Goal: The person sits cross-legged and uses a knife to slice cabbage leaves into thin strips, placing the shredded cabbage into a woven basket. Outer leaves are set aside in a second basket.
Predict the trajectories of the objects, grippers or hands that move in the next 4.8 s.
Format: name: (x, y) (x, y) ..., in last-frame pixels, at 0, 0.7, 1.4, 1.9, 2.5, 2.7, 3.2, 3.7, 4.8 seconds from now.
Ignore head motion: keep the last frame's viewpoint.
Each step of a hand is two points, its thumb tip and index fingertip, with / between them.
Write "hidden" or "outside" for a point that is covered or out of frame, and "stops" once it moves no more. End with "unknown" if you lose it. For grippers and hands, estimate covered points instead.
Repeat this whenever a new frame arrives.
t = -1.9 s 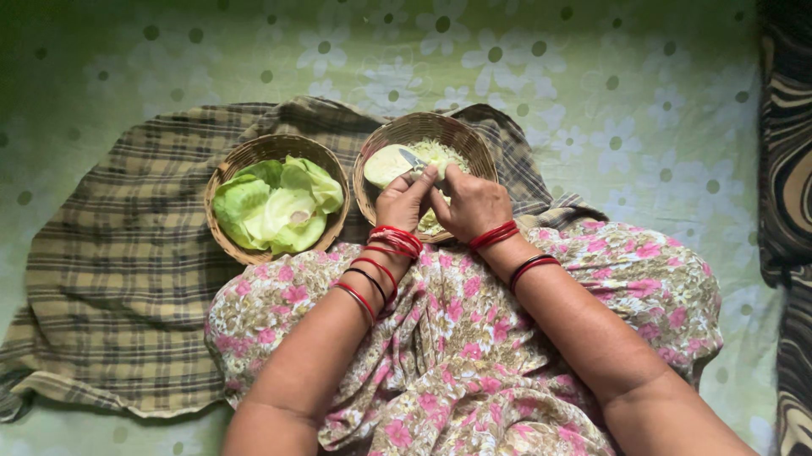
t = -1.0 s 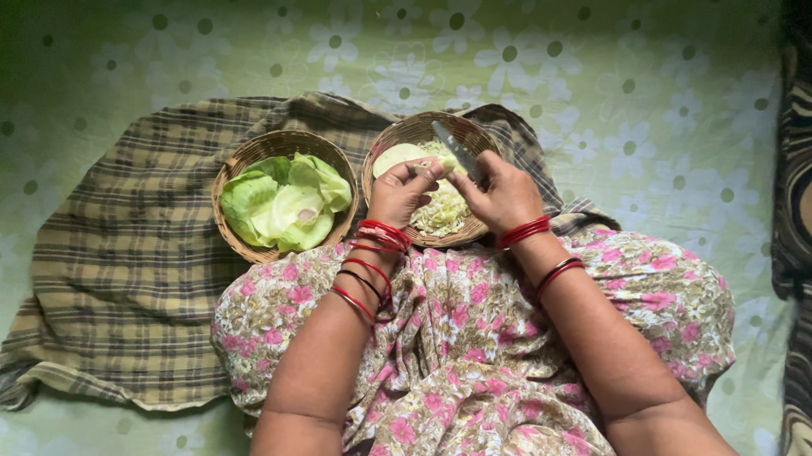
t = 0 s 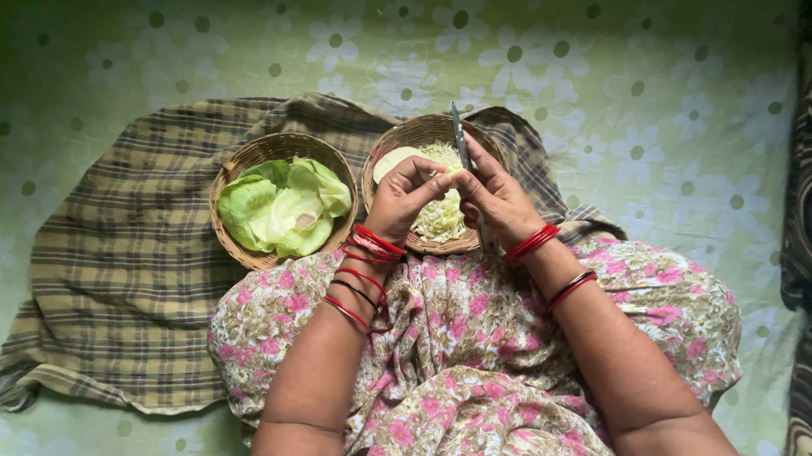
kitchen knife: (467, 162) (449, 168) (465, 149) (453, 155) (458, 151) (460, 148) (457, 152) (462, 151) (451, 158)
right hand: (460, 177)/(458, 135) (463, 173)/(447, 159) (456, 177)/(464, 130) (459, 179)/(449, 151) (452, 178)/(455, 141) (456, 176)/(460, 138) (461, 178)/(450, 147) (463, 172)/(452, 146) (463, 173)/(448, 153)

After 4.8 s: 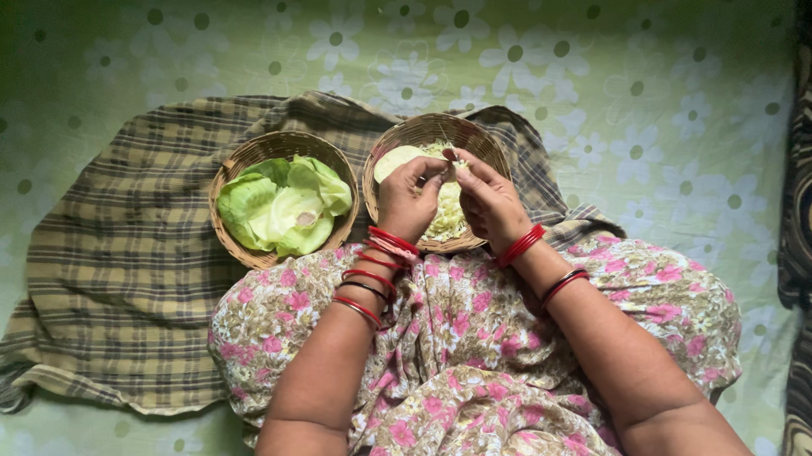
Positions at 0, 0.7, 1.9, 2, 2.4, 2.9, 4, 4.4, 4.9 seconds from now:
left hand: (438, 178)/(440, 170) (445, 178)/(454, 167) (444, 177)/(453, 163) (444, 177)/(452, 163) (444, 176)/(450, 166) (438, 169)/(445, 153) (438, 171)/(408, 117) (443, 178)/(406, 120) (445, 179)/(411, 115)
right hand: (463, 172)/(449, 152) (455, 176)/(463, 135) (453, 176)/(460, 133) (453, 179)/(460, 137) (454, 175)/(450, 146) (460, 170)/(459, 142) (462, 173)/(456, 144) (447, 177)/(467, 124) (454, 177)/(449, 145)

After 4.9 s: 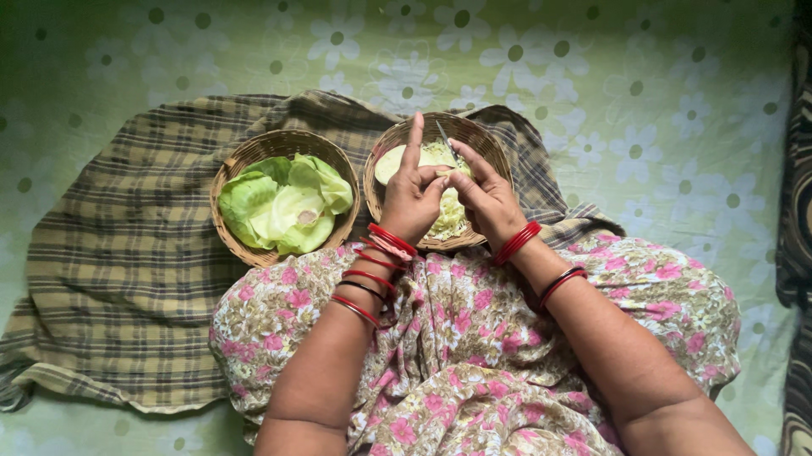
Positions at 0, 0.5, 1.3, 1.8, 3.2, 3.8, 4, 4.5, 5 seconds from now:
kitchen knife: (453, 155) (466, 147) (451, 159) (464, 147) (457, 150) (450, 146) (458, 150) (450, 152) (467, 176)
left hand: (446, 178)/(412, 114) (440, 174)/(407, 119) (445, 182)/(407, 115) (439, 172)/(442, 152) (442, 177)/(445, 160) (437, 171)/(433, 155) (440, 177)/(440, 162) (446, 180)/(447, 165) (440, 175)/(443, 158)
right hand: (455, 176)/(450, 144) (462, 169)/(466, 129) (452, 176)/(448, 144) (464, 168)/(463, 133) (452, 175)/(462, 130) (459, 174)/(452, 146) (455, 174)/(459, 135) (457, 176)/(451, 144) (468, 165)/(470, 139)

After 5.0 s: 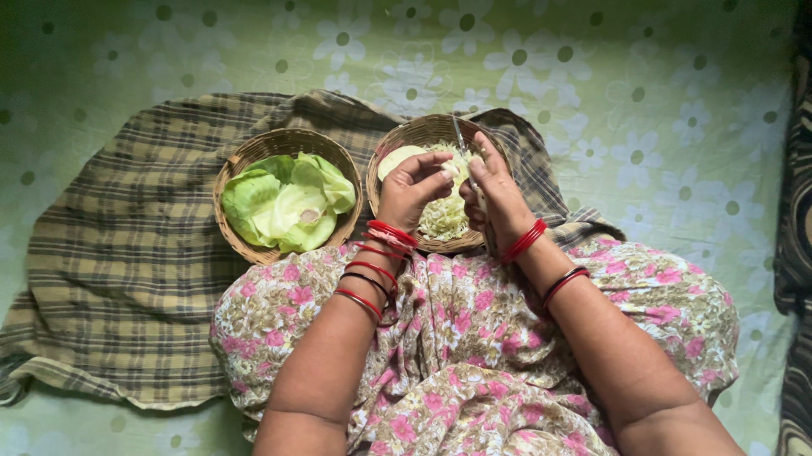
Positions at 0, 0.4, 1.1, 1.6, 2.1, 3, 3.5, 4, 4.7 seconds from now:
kitchen knife: (472, 175) (472, 176) (481, 168) (484, 166) (481, 160) (487, 162) (474, 156) (458, 156) (471, 150)
left hand: (445, 174)/(448, 156) (442, 170)/(447, 155) (446, 164)/(446, 179) (447, 176)/(453, 170) (444, 168)/(447, 165) (448, 171)/(456, 166) (442, 167)/(447, 164) (444, 168)/(450, 165) (437, 166)/(442, 161)
right hand: (474, 165)/(476, 138) (477, 162)/(474, 137) (462, 179)/(466, 150) (468, 174)/(470, 166) (471, 169)/(473, 143) (473, 171)/(476, 171) (466, 174)/(479, 129) (452, 177)/(461, 131) (471, 166)/(463, 139)

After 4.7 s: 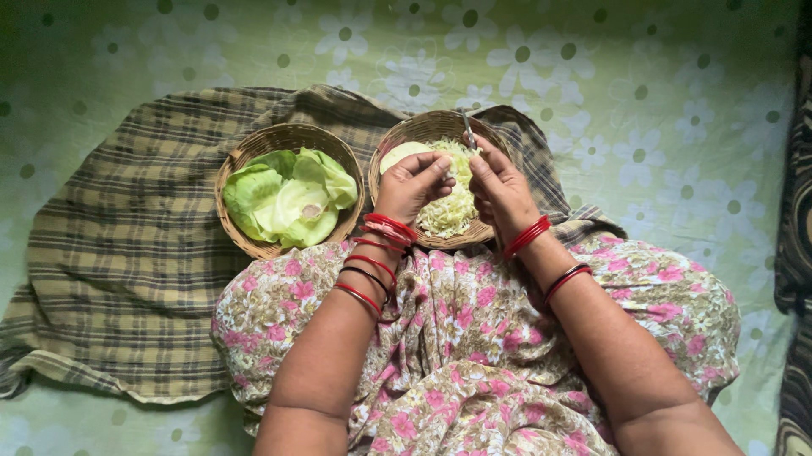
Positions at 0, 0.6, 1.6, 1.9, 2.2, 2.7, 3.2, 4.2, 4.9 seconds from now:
kitchen knife: (475, 148) (456, 151) (455, 151) (449, 154) (452, 153) (473, 174) (484, 174) (481, 188) (431, 178)
small cabbage piece: (449, 174) (457, 164) (456, 163) (456, 164) (455, 165) (445, 192) hidden hidden hidden
left hand: (440, 164)/(445, 159) (445, 167)/(452, 164) (443, 166)/(451, 161) (442, 166)/(449, 163) (440, 167)/(448, 163) (436, 193)/(441, 172) (434, 195)/(436, 185) (432, 184)/(435, 178) (443, 194)/(445, 187)
right hand: (474, 163)/(466, 136) (458, 177)/(455, 142) (454, 177)/(455, 134) (457, 178)/(448, 146) (466, 173)/(447, 150) (486, 175)/(465, 164) (485, 188)/(481, 167) (463, 197)/(473, 190) (424, 201)/(436, 176)

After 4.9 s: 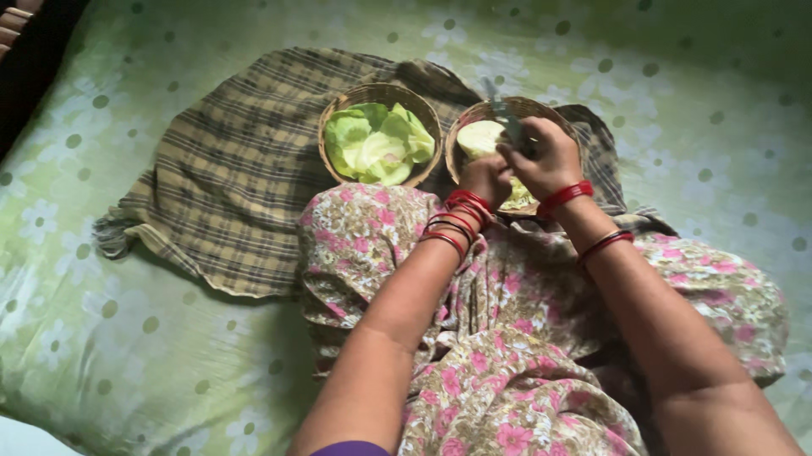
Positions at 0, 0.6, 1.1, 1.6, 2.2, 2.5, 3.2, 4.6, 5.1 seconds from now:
kitchen knife: (513, 128) (440, 108) (559, 153) (569, 162) (579, 145) (572, 148) (560, 156) (550, 155) (549, 154)
cabbage half: (481, 139) (481, 139) (481, 139) (478, 153) (498, 156) (517, 149) (523, 149) (505, 162) (506, 163)
left hand: (508, 171)/(510, 166) (514, 181)/(500, 184) (497, 177)/(495, 154) (474, 153)/(441, 140) (496, 166)/(471, 142) (505, 155)/(491, 136) (492, 116)/(512, 133) (449, 110)/(494, 136) (451, 107)/(496, 135)
right hand: (502, 148)/(516, 128) (431, 127)/(441, 98) (540, 162)/(546, 150) (571, 156)/(562, 147) (576, 142)/(560, 161) (574, 147)/(555, 159) (557, 156)/(548, 170) (527, 188)/(533, 147) (528, 191)/(531, 146)

